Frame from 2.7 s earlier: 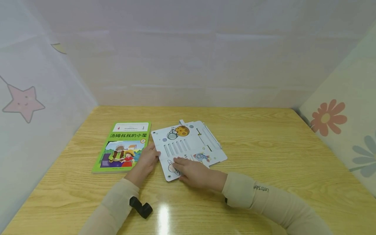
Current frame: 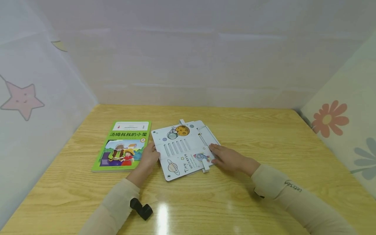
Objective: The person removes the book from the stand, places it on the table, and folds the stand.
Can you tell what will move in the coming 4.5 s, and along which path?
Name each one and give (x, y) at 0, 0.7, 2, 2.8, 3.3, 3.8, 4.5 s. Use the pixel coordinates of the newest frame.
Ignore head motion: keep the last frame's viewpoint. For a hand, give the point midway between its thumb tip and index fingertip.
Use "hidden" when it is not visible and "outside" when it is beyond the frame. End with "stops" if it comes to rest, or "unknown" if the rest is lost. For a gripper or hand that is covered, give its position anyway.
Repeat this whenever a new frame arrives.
left hand: (161, 149) (163, 144) (167, 138) stops
right hand: (215, 154) (215, 157) (214, 160) (203, 165) (203, 168) (202, 164) (206, 135)

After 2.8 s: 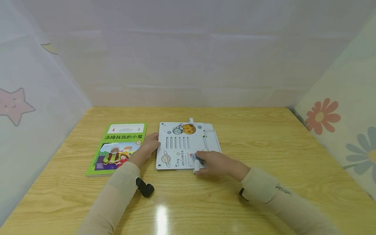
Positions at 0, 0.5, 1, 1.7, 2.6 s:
right hand: (199, 165) (200, 168) (199, 165) (202, 136) (197, 120)

